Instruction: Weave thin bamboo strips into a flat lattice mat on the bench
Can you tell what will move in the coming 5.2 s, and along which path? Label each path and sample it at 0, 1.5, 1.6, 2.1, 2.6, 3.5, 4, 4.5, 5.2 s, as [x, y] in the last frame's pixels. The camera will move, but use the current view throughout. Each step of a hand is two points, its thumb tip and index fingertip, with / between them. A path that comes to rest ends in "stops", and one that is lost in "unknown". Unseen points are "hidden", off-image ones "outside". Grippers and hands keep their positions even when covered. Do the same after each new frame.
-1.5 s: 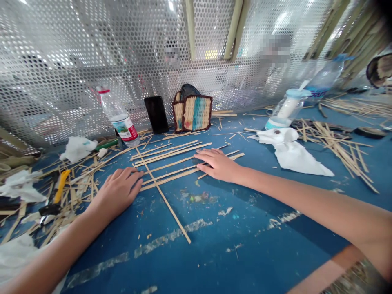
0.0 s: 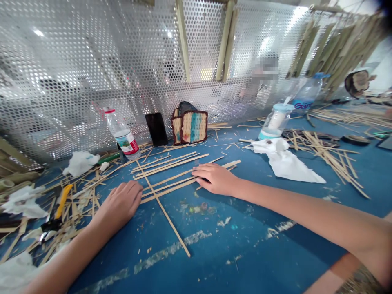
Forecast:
left hand: [141, 193]/[143, 191] [136, 179]/[136, 181] [136, 179]/[136, 181] [132, 179]/[132, 180] [139, 181]/[138, 182] [130, 198]/[136, 195] [131, 198]/[135, 194] [133, 198]/[135, 195] [143, 203]/[140, 196]
right hand: [197, 179]/[190, 176] [197, 184]/[186, 181] [197, 184]/[186, 181] [197, 183]/[187, 181] [197, 184]/[188, 181] [190, 178]/[188, 179] [178, 179]/[178, 183] stops

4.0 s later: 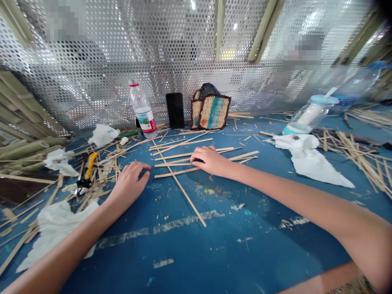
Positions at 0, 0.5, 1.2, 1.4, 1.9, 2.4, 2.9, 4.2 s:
left hand: [149, 172]/[152, 169] [151, 172]/[152, 170] [160, 177]/[157, 172] [159, 176]/[157, 172] [161, 179]/[158, 177] [157, 175]/[155, 179] [159, 175]/[153, 176] [158, 176]/[156, 179]
right hand: [193, 162]/[193, 166] [192, 162]/[193, 167] [192, 163]/[191, 166] [195, 163]/[194, 163] [226, 168]/[224, 165] [227, 159]/[225, 163] [229, 156]/[226, 160] [223, 175]/[225, 178]

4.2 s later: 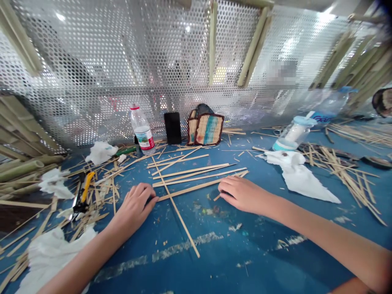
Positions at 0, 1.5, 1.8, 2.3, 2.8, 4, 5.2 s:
long bamboo strip: [173, 203] [162, 213] stops
curved bamboo strip: [202, 185] [206, 188] [206, 188] [206, 188] [206, 188] [200, 188] [198, 196]
short bamboo strip: [232, 185] [239, 209] [241, 209] [245, 211] stops
left hand: [157, 197]/[155, 199] [165, 210]/[161, 188] [165, 210]/[160, 190] [165, 208]/[159, 190] [166, 208]/[159, 189] [153, 195]/[153, 184] [150, 188]/[152, 180]
right hand: [221, 193]/[223, 197] [212, 191]/[203, 178] [213, 192]/[204, 180] [215, 194]/[205, 183] [216, 195]/[206, 183] [226, 172]/[222, 168] [228, 167]/[221, 165]

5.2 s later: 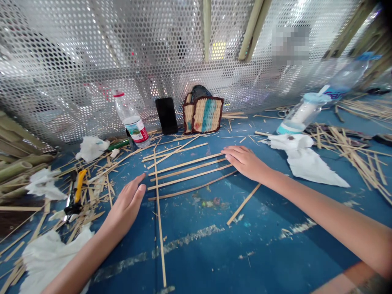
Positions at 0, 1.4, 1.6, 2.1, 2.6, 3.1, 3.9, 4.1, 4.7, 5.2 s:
thin bamboo strip: [174, 152] [174, 152] [174, 152] [180, 156] [182, 158] [188, 157] [189, 157] [190, 157] [189, 158] [187, 162]
left hand: [144, 185]/[147, 175] [149, 168]/[149, 168] [149, 168]/[150, 168] [148, 168]/[150, 168] [147, 170]/[151, 169] [150, 177]/[144, 183] [156, 222]/[152, 233] [156, 224]/[154, 231] [156, 225]/[155, 233] [146, 197]/[142, 203]
right hand: [227, 156]/[220, 154] [199, 140]/[192, 139] [198, 139]/[194, 139] [210, 144]/[210, 145] [214, 149]/[213, 149] [219, 148]/[219, 149] [219, 149]/[219, 151] [220, 148]/[221, 150] [218, 151]/[218, 153] [217, 153]/[218, 153]

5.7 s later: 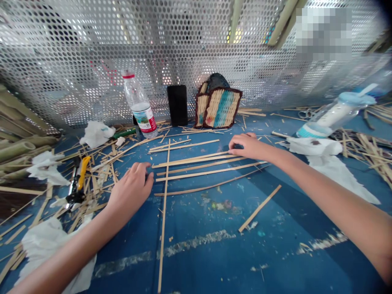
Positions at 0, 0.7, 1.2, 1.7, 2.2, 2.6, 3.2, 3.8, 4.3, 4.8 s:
long bamboo strip: [164, 207] [164, 207] [164, 207] [168, 205] [167, 204] [168, 203] [171, 202] stops
thin bamboo strip: [184, 146] [184, 146] [184, 146] [184, 146] [191, 150] [191, 151] [195, 152] [198, 150] [195, 152] [194, 151]
left hand: [151, 173]/[150, 168] [152, 172]/[155, 171] [163, 203]/[172, 192] [168, 242]/[181, 228] [160, 235]/[176, 210] [167, 229]/[173, 201] [146, 189]/[149, 174] [149, 156]/[152, 148] stops
right hand: [229, 151]/[232, 151] [228, 151]/[232, 151] [226, 143]/[227, 144] [206, 143]/[206, 144] [215, 143]/[215, 146] [218, 146]/[218, 149] [222, 143]/[220, 143] [248, 135]/[237, 137] [220, 147]/[216, 147] [217, 147]/[216, 149]

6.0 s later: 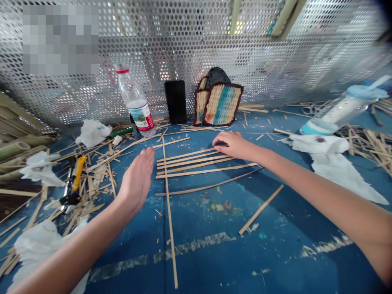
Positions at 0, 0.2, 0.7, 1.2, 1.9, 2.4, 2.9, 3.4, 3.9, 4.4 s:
curved bamboo strip: [211, 186] [211, 186] [212, 187] [215, 183] [208, 172] stops
left hand: [145, 151]/[154, 145] [171, 175]/[174, 162] [177, 219]/[186, 189] [176, 222]/[190, 198] [181, 218]/[186, 188] [168, 201]/[171, 182] [169, 200]/[174, 179] [171, 206]/[181, 188] [158, 192]/[168, 184] [158, 186]/[163, 188]
right hand: [215, 147]/[213, 147] [204, 158]/[196, 150] [194, 174]/[184, 161] [194, 172]/[186, 162] [193, 175]/[186, 161] [193, 174]/[186, 161] [194, 173]/[186, 159] [194, 173]/[186, 161] stops

